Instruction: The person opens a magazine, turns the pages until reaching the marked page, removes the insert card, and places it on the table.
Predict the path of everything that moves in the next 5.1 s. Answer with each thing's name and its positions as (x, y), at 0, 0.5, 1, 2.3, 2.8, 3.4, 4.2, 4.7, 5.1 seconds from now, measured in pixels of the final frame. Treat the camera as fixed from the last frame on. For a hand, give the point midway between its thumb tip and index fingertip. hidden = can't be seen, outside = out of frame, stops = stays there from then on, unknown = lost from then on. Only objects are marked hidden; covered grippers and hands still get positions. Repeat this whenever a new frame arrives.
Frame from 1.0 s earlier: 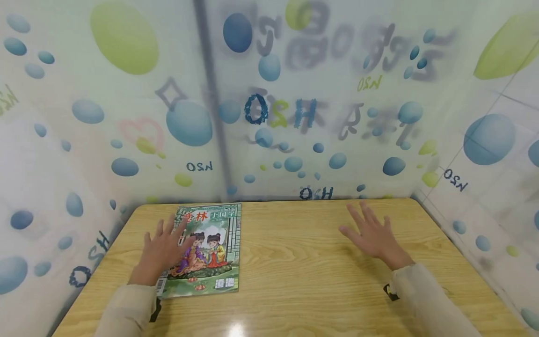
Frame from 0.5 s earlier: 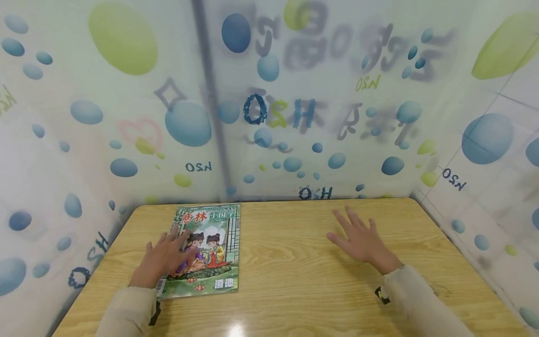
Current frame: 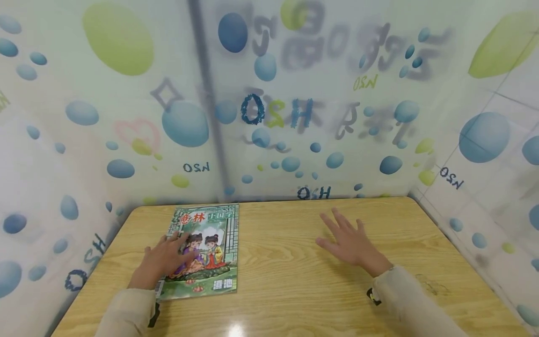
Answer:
green illustrated magazine: (200, 250) (207, 249) (217, 248) (249, 248) (258, 249) (266, 249) (273, 251) stops
left hand: (188, 243) (194, 242) (204, 242) (237, 242) (246, 242) (254, 244) (259, 251) (261, 252) (281, 269)
right hand: (315, 226) (301, 235) (291, 242) (272, 272) (280, 274) (290, 273) (300, 273) stops

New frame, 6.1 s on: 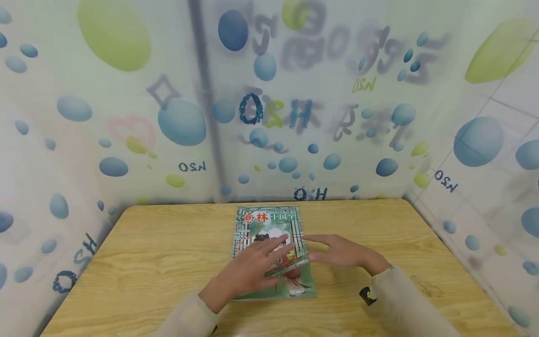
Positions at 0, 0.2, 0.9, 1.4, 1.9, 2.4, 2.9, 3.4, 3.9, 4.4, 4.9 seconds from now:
green illustrated magazine: (271, 251) (272, 251) (271, 251) (271, 251) (263, 247) (252, 247) (247, 247) (244, 247) stops
left hand: (284, 264) (282, 260) (257, 262) (253, 253) (240, 260) (240, 257) (237, 256) (233, 257) (233, 258) (232, 259) (233, 264)
right hand: (301, 246) (305, 247) (293, 270) (294, 277) (294, 277) unknown

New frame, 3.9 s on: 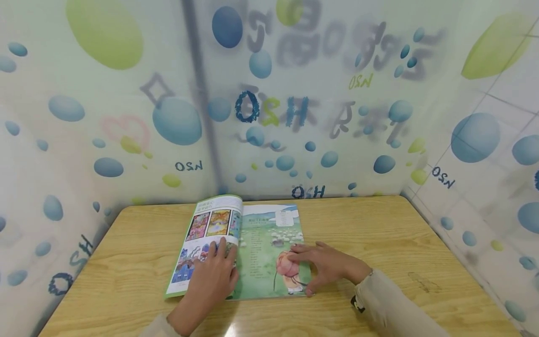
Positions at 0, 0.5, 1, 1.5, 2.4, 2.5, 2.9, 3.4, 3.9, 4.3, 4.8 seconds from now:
left hand: (231, 258) (230, 259) (231, 263) (235, 268) (241, 279) (240, 278) (240, 265) (246, 263) (241, 266) (240, 261) (242, 269)

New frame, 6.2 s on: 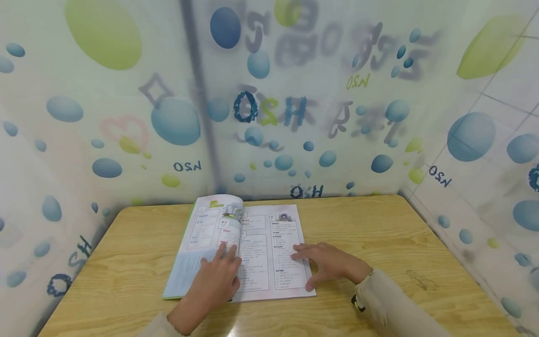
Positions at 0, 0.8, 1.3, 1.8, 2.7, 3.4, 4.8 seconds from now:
left hand: (233, 271) (233, 271) (240, 271) (245, 280) (243, 275) (256, 266) (242, 270)
right hand: (293, 273) (294, 273) (291, 272) (289, 267) (289, 266) (296, 245) (293, 273)

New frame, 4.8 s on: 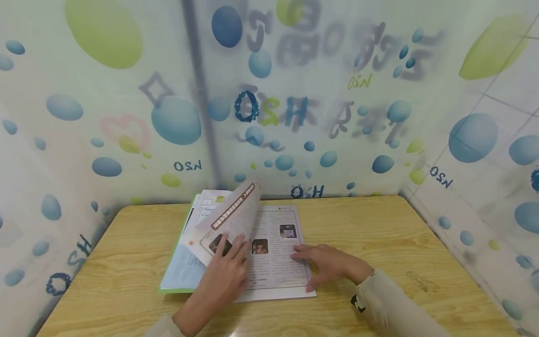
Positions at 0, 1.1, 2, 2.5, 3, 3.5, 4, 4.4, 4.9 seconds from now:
left hand: (243, 270) (233, 267) (243, 271) (248, 280) (246, 274) (252, 263) (257, 258) (244, 267) (241, 268)
right hand: (293, 273) (294, 274) (291, 271) (288, 266) (290, 257) (302, 231) (292, 262) (292, 274) (291, 275)

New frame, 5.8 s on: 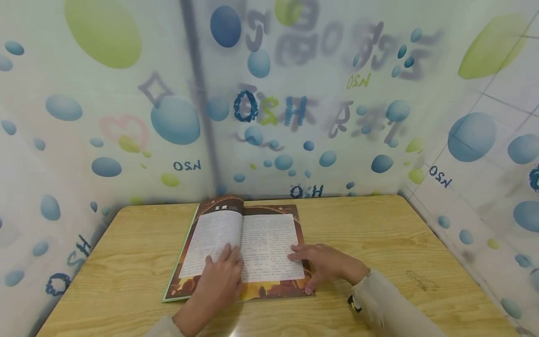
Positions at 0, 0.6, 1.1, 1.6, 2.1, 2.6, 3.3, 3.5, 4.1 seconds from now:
left hand: (234, 269) (233, 270) (250, 271) (255, 276) (260, 267) (259, 271) (247, 272) (246, 269) (234, 273)

